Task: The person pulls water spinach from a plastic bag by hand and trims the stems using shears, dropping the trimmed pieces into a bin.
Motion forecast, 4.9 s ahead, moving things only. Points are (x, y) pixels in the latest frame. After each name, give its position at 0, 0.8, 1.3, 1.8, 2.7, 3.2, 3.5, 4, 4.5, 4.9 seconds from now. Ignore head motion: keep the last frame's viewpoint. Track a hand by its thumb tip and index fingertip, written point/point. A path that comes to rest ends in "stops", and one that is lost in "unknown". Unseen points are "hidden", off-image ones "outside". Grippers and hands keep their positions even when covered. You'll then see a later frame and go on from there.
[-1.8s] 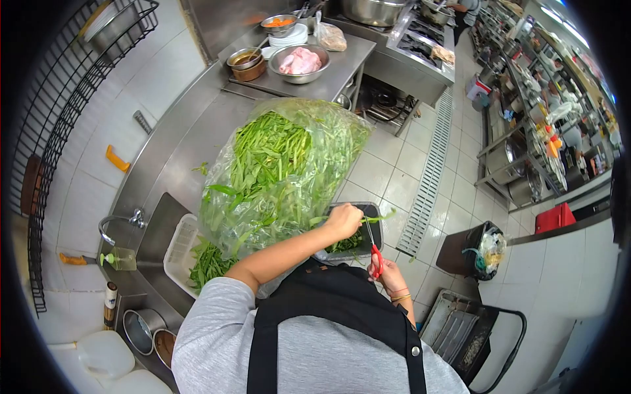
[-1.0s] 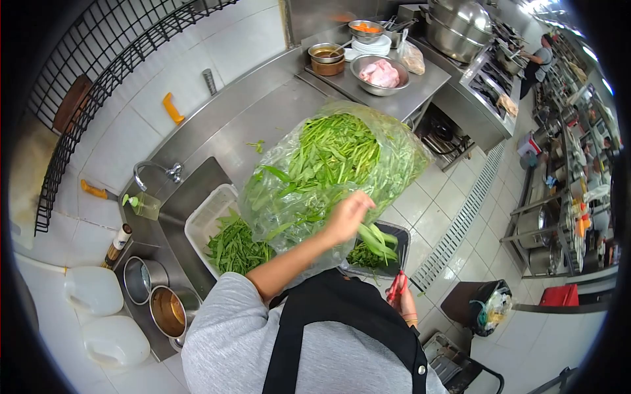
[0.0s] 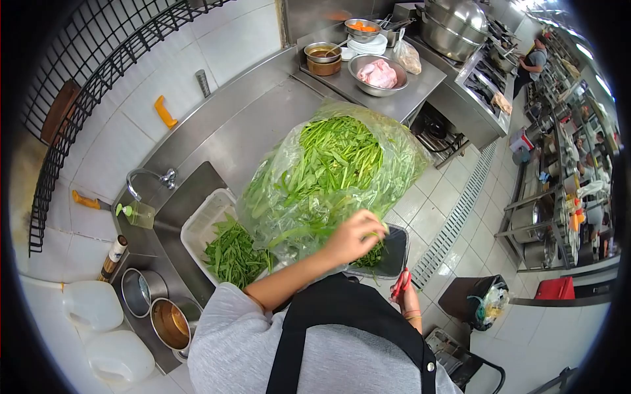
red-handled scissors: (404, 273) (396, 263) (400, 276) (398, 277) (399, 269) (391, 257) (393, 254) (410, 251) (413, 257) (412, 273)
water spinach stalk: hidden hidden hidden hidden hidden (346, 168) (378, 192) (391, 222) (405, 232) (402, 242)
left hand: (379, 236)/(384, 227) (312, 169)/(307, 155) (253, 171)/(247, 162) (259, 161)/(256, 156) (306, 137)/(305, 133) (342, 171)/(339, 167) (365, 195)/(362, 193) (386, 217)/(389, 220) (402, 233)/(404, 232) (407, 241)/(405, 242)
right hand: (408, 272)/(396, 286) (389, 265)/(396, 279) (393, 277)/(395, 291) (392, 276)/(391, 292) (392, 274)/(393, 288) (388, 268)/(381, 277) (410, 267)/(380, 280) (420, 259)/(394, 269) (412, 264)/(400, 278) (408, 280)/(400, 290)

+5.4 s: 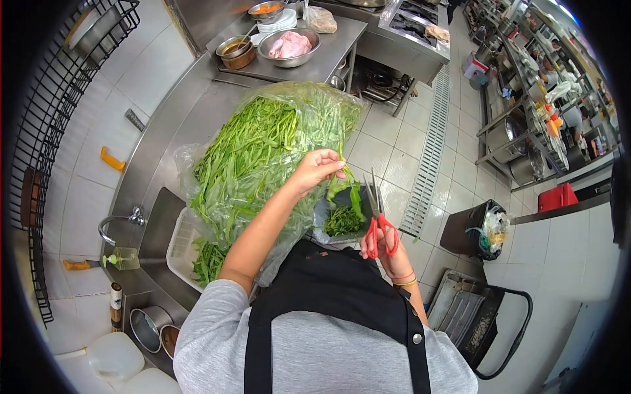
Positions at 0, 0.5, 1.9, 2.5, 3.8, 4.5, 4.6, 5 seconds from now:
red-handled scissors: (379, 221) (365, 221) (371, 217) (333, 217) (375, 225) (363, 211) (362, 212) (370, 221)
water spinach stalk: hidden hidden hidden (232, 173) (324, 192) hidden hidden hidden
water spinach sprig: hidden hidden hidden hidden hidden (232, 194) (222, 182) (194, 205)
left hand: (343, 163)/(342, 165) (348, 179)/(347, 179) (222, 175)/(219, 177) (232, 172)/(228, 169) (334, 181)/(338, 181) (228, 160)/(226, 158) (212, 157)/(212, 154) (195, 198)/(192, 191)
right hand: (396, 225)/(373, 248) (369, 226)/(363, 245) (373, 219)/(365, 238) (333, 234)/(334, 241) (374, 231)/(368, 242) (362, 216)/(358, 231) (361, 218)/(356, 233) (370, 221)/(363, 237)

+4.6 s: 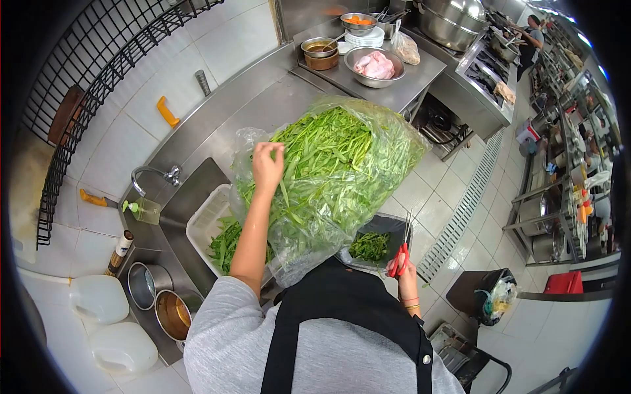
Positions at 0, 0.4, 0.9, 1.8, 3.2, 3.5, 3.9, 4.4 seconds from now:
red-handled scissors: (404, 249) (408, 259) (401, 251) (410, 242) (385, 250) (390, 251) (387, 241) (367, 235)
water spinach sprig: (282, 177) (243, 189) hidden hidden hidden hidden hidden hidden
water spinach stalk: hidden hidden (286, 130) (407, 215) hidden hidden hidden hidden
bunch of water spinach stalks: hidden hidden hidden hidden (307, 135) (306, 137) (327, 153) (339, 163)
left hand: (281, 149)/(280, 147) (247, 182)/(246, 174) (274, 137)/(273, 133) (402, 211)/(401, 206) (304, 131)/(299, 132) (291, 136)/(290, 137) (316, 153)/(313, 150) (325, 166)/(327, 166)
right hand: (402, 254)/(393, 266) (408, 259)/(397, 272) (396, 259)/(390, 269) (402, 251)/(393, 259) (378, 260)/(373, 268) (384, 259)/(378, 267) (380, 252)/(376, 262) (370, 248)/(361, 259)

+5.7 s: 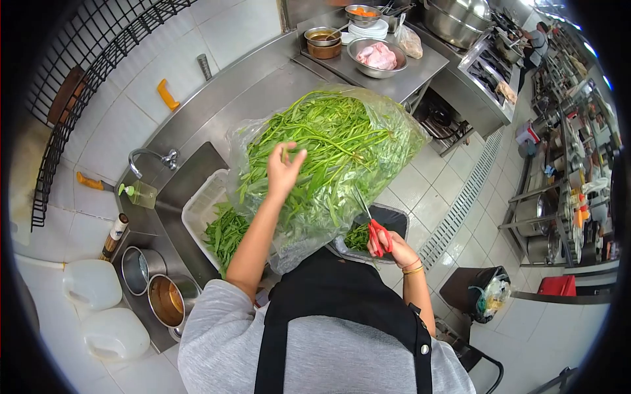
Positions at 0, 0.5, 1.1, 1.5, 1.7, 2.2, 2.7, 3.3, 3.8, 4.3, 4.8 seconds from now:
red-handled scissors: (373, 225) (369, 228) (382, 229) (368, 213) (360, 217) (394, 224) (399, 253) (391, 231) (377, 221) (377, 230) (367, 216)
water spinach stalk: hidden (325, 104) (337, 97) (305, 112) (323, 131) (382, 192) (330, 159) (237, 195) hidden hidden hidden
bunch of long water spinach stalks: hidden hidden hidden hidden hidden hidden hidden hidden hidden (318, 152) (348, 168)
left hand: (303, 152)/(295, 146) (319, 112)/(313, 105) (332, 116)/(332, 106) (299, 126)/(300, 117) (317, 137)/(318, 127) (372, 189)/(374, 184) (334, 162)/(329, 152) (238, 212)/(236, 193) (314, 158)/(311, 153) (300, 156)/(299, 152) (331, 179)/(333, 171)
right hand: (379, 231)/(377, 250) (374, 237)/(367, 253) (384, 236)/(376, 255) (370, 220)/(364, 238) (364, 223)/(358, 242) (404, 233)/(380, 250) (404, 255)/(385, 270) (391, 239)/(381, 253) (376, 230)/(370, 245) (377, 237)/(368, 253) (369, 225)/(360, 241)

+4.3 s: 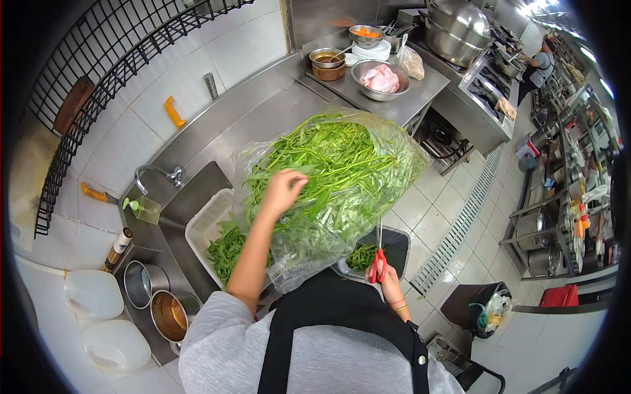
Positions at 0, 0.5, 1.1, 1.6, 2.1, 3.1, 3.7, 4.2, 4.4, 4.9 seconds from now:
red-handled scissors: (380, 253) (371, 241) (379, 263) (374, 258) (359, 241) (427, 226) (426, 241) (392, 285) (394, 278) (395, 272)
bunch of long water spinach stalks: (323, 177) (353, 195) (357, 207) (349, 202) (342, 201) (380, 165) (384, 178) (317, 216) (310, 258) (319, 246)
left hand: (306, 182)/(304, 177) (336, 205)/(339, 197) (352, 236)/(355, 230) (335, 206)/(333, 203) (323, 204)/(316, 201) (308, 170)/(307, 165) (320, 160)/(326, 158) (324, 221)/(325, 213) (321, 271)/(326, 262) (326, 250)/(331, 244)
right hand: (380, 260)/(371, 275) (372, 249)/(364, 264) (376, 275)/(374, 285) (373, 269)/(371, 278) (361, 250)/(354, 264) (426, 245)/(418, 255) (436, 255)/(416, 266) (405, 277)/(390, 294) (403, 273)/(391, 291) (400, 269)/(389, 284)

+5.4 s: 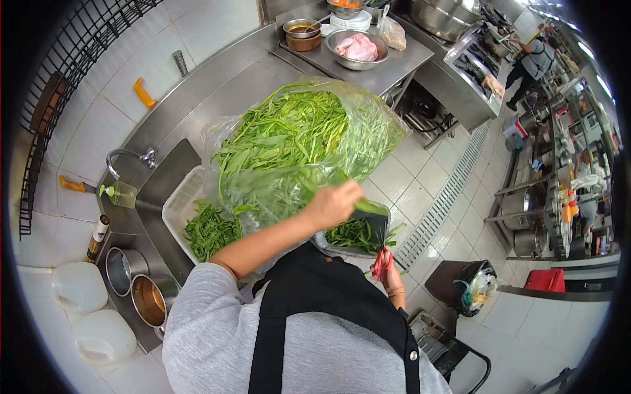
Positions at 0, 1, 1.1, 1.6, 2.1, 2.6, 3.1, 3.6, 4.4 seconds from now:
red-handled scissors: (384, 253) (372, 236) (368, 232) (383, 250) (376, 229) (387, 235) (402, 240) (372, 234) (342, 225)
water spinach stalk: hidden hidden (249, 111) (280, 94) (297, 119) (296, 149) (308, 153) hidden hidden
left hand: (349, 203)/(357, 198) (225, 166)/(220, 163) (241, 131)/(238, 128) (250, 117)/(254, 127) (275, 133)/(283, 142) (282, 158)/(289, 168) (307, 148)/(305, 144) (307, 128)/(304, 125) (273, 128)/(276, 115)
right hand: (389, 251)/(376, 264) (374, 231)/(366, 246) (370, 228)/(362, 243) (386, 250)/(374, 265) (377, 239)/(366, 252) (390, 242)/(376, 254) (402, 244)/(390, 258) (368, 242)/(362, 251) (340, 236)/(338, 248)

